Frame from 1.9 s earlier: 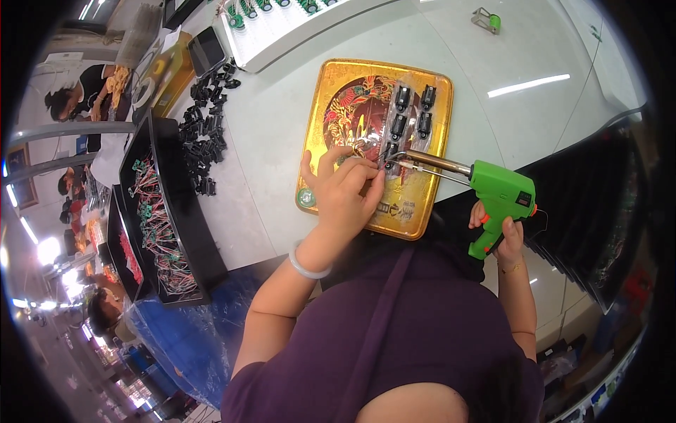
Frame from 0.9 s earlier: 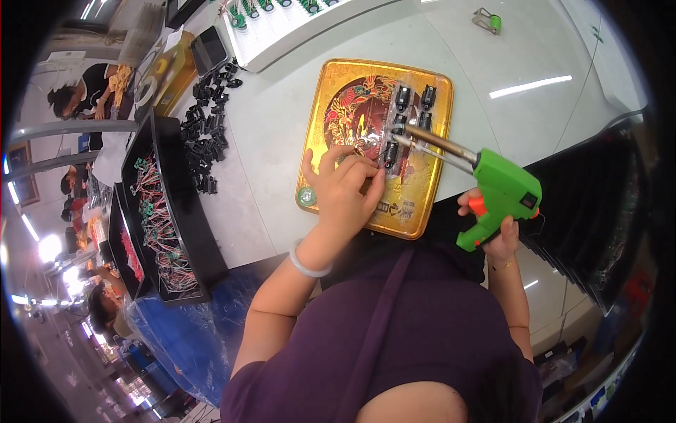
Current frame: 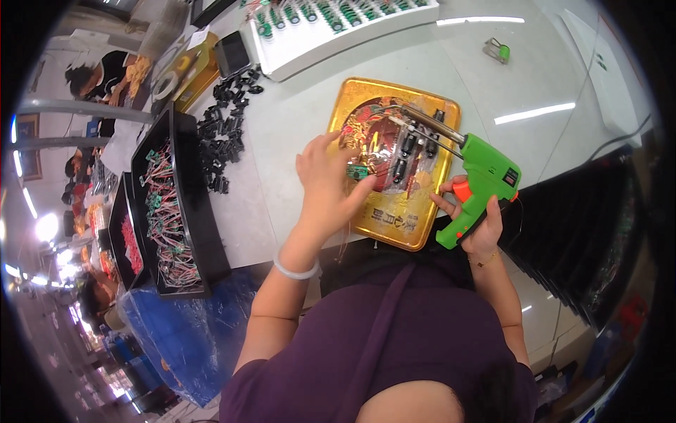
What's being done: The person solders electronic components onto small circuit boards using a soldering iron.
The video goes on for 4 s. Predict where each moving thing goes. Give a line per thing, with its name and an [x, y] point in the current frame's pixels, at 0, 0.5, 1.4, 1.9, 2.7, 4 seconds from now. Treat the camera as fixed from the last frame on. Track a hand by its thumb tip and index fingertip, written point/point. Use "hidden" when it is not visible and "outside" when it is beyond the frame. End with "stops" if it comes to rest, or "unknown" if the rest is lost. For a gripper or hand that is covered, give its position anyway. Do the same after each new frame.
green soldering gun: [485, 167] [490, 169] [483, 174] [474, 175] [468, 175] [480, 172]
green circuit boards with red and white wires: [357, 172] [265, 191] hidden hidden hidden hidden
black plastic socket: [399, 169] [314, 179] hidden hidden hidden hidden
left hand: [367, 181]/[355, 155] [268, 190]/[264, 185] [194, 81]/[195, 80] outside outside [182, 114]/[171, 116]
right hand: [499, 196]/[463, 175] [503, 195]/[475, 172] [490, 204]/[464, 182] [475, 207]/[458, 179] [470, 208]/[453, 181] [484, 202]/[462, 178]

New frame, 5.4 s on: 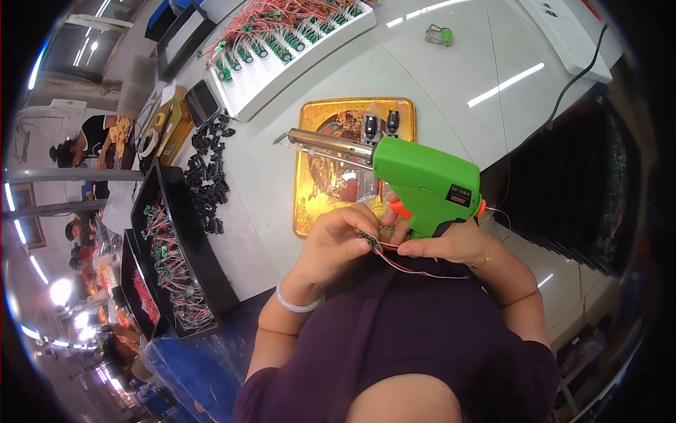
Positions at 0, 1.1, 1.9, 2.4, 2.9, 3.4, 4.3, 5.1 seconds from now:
green soldering gun: [420, 178] [431, 167] [407, 218] [458, 142] [450, 156] [498, 164] [492, 192] [492, 189]
green circuit boards with red and white wires: [372, 242] [370, 232] [365, 238] [294, 181] [305, 196] [360, 200] [379, 204] [380, 203]
left hand: [369, 247]/[371, 238] [367, 232]/[367, 227] [387, 242]/[383, 244] [324, 175]/[318, 179] [330, 181]/[328, 184] [379, 160]/[372, 161] [387, 167]/[380, 175] [387, 168]/[378, 176]
right hand: [401, 255]/[388, 203] [402, 242]/[393, 195] [400, 241]/[394, 209] [433, 192]/[426, 158] [445, 203]/[425, 173] [488, 203]/[468, 172] [491, 224]/[472, 204] [490, 219]/[473, 206]

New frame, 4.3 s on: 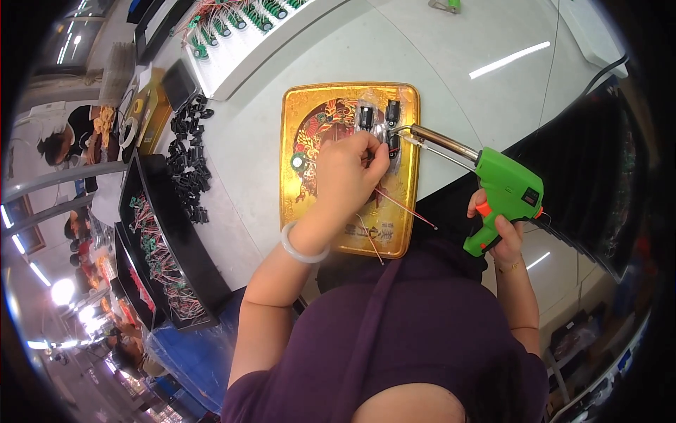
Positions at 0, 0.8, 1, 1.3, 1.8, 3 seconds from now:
green soldering gun: [504, 183] [504, 180] [504, 179] [503, 179] [504, 181] [518, 181]
right hand: [501, 220]/[480, 195] [500, 214]/[482, 196] [500, 211]/[483, 199] [499, 212]/[484, 200] [498, 213]/[484, 207] [519, 215]/[492, 191]

